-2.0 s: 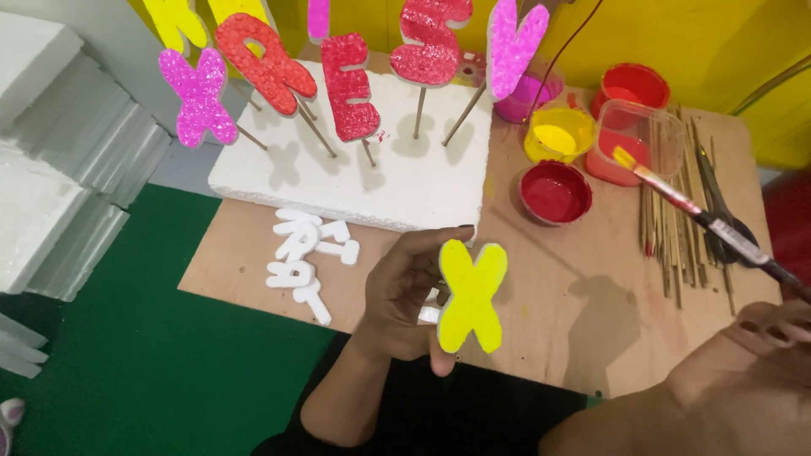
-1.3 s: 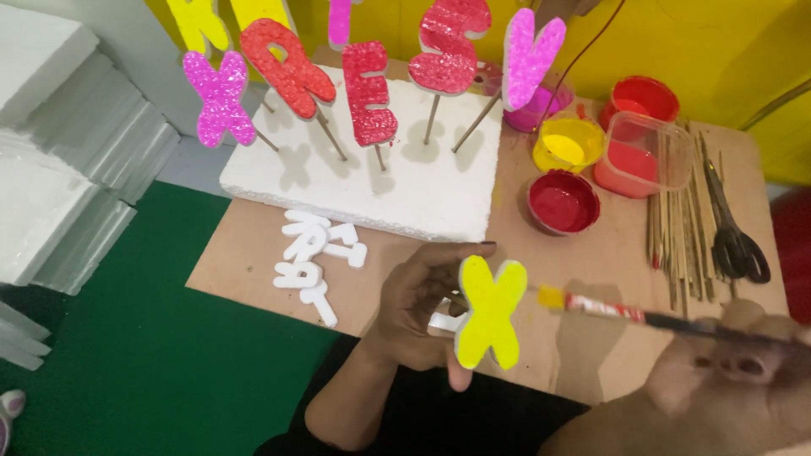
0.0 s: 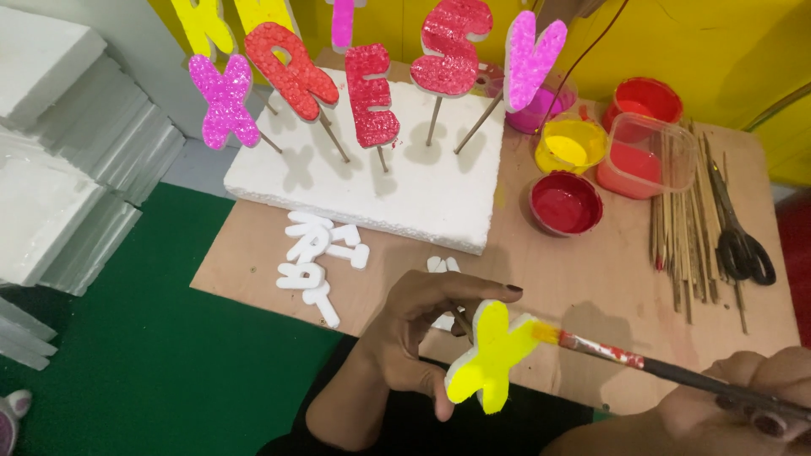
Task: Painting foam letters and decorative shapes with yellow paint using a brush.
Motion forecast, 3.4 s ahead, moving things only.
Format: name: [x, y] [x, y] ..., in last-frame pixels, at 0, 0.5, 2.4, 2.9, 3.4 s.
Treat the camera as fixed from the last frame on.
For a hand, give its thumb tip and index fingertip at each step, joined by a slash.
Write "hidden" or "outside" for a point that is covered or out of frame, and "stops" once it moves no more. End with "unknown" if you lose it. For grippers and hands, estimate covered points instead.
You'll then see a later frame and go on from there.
yellow foam letter X on a stick: [493, 356] [492, 357] [492, 339] [497, 334] [499, 322]
paintbrush with black handle: [669, 372] [686, 365] [664, 393] [659, 372] [714, 360]
left hand: [436, 416]/[507, 294] [433, 418]/[505, 297] [444, 408]/[485, 275] [459, 408]/[487, 271] [483, 403]/[476, 263]
right hand: [786, 389]/[764, 428] outside/[776, 419] [774, 390]/[771, 435] [779, 360]/[722, 380] outside/[798, 419]

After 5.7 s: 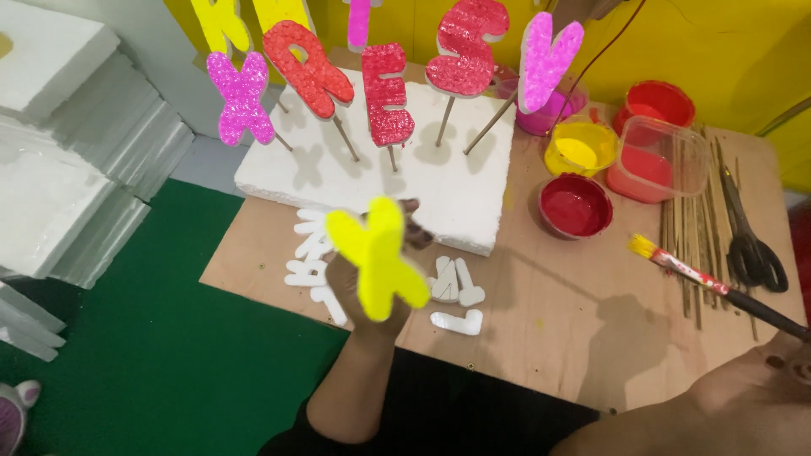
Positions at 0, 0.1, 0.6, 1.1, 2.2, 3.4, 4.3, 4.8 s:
yellow foam letter X on a stick: [376, 257] [415, 226] [448, 197] [453, 198] [491, 167] [481, 167] [490, 171] [492, 170]
paintbrush with black handle: [745, 303] [744, 303] [739, 308] [737, 310] [725, 301] [727, 305] [724, 304] [750, 269]
left hand: [367, 237]/[389, 223] [432, 229]/[427, 204] [454, 197]/[447, 173] [458, 199]/[451, 173] [486, 176]/[483, 171] [468, 173]/[472, 160] [465, 184]/[471, 160] [464, 212]/[444, 170]
right hand: outside outside/[809, 383] outside outside outside outside/[795, 380] outside/[796, 384] unknown

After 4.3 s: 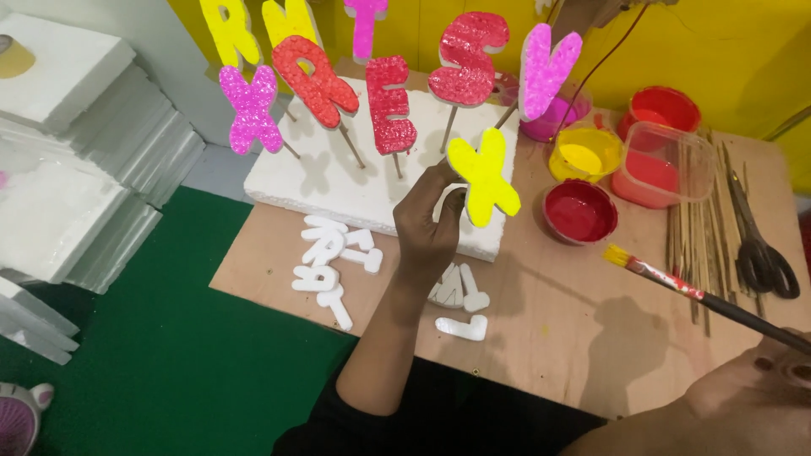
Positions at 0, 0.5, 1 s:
paintbrush with black handle: [722, 307] [748, 272] [775, 235]
left hand: [461, 189]/[466, 166] [459, 217]/[439, 176] [426, 233]/[402, 211]

